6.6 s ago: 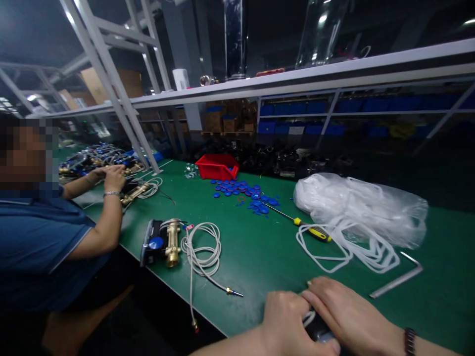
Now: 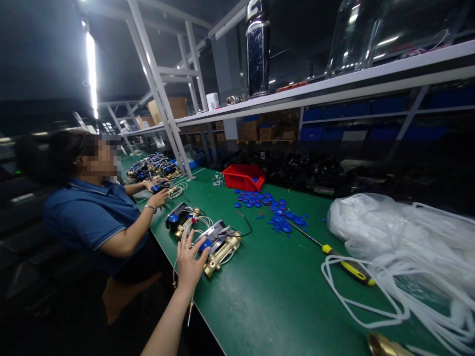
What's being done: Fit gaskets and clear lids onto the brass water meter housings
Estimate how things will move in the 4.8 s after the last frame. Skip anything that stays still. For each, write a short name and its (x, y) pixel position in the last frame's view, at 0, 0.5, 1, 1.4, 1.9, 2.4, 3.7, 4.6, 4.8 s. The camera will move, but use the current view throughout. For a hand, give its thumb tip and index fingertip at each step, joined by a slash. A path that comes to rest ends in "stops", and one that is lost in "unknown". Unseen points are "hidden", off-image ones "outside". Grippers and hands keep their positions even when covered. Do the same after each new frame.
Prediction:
white rectangular gasket: (361, 292) (361, 292) (361, 292) (361, 292) (359, 283) (362, 329) outside hidden hidden
white rectangular gasket: (361, 292) (361, 292) (361, 292) (361, 292) (353, 280) (332, 304) (308, 283) stops

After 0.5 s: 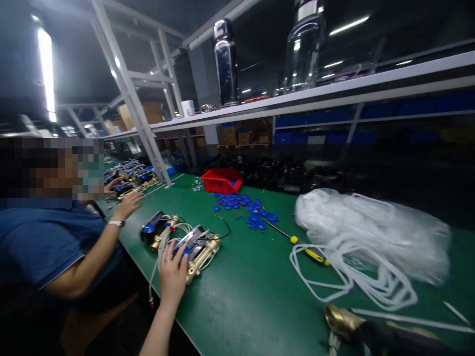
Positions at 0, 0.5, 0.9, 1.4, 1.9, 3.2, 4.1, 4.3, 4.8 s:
white rectangular gasket: (321, 272) (321, 272) (321, 272) (315, 266) (310, 302) outside outside outside outside
white rectangular gasket: (321, 272) (321, 272) (321, 272) (312, 264) (292, 287) (277, 273) stops

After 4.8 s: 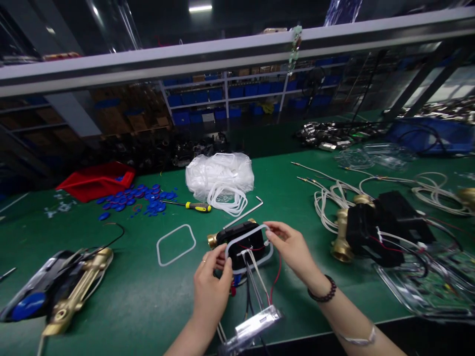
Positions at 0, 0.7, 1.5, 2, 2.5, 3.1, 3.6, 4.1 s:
brass water meter with open black housing: (240, 242) (240, 256) (239, 256) (239, 256) (241, 256) (241, 254) (239, 254) (235, 281)
white rectangular gasket: (249, 248) (241, 263) (240, 262) (238, 260) (239, 260) (241, 258) (239, 257) (233, 285)
white rectangular gasket: (176, 245) (176, 245) (176, 245) (176, 245) (176, 245) (175, 244) (186, 238) (186, 238)
left hand: (227, 258)/(227, 247) (214, 250)/(218, 245) (216, 251)/(220, 249) (217, 245)/(218, 245) (228, 243)/(232, 235) (192, 260)/(193, 247) (222, 271)/(216, 237) (215, 280)/(214, 252)
right hand: (266, 231)/(262, 225) (260, 250)/(261, 247) (262, 250)/(260, 242) (259, 244)/(259, 240) (251, 238)/(248, 233) (251, 274)/(255, 240) (252, 275)/(252, 244) (257, 263)/(245, 259)

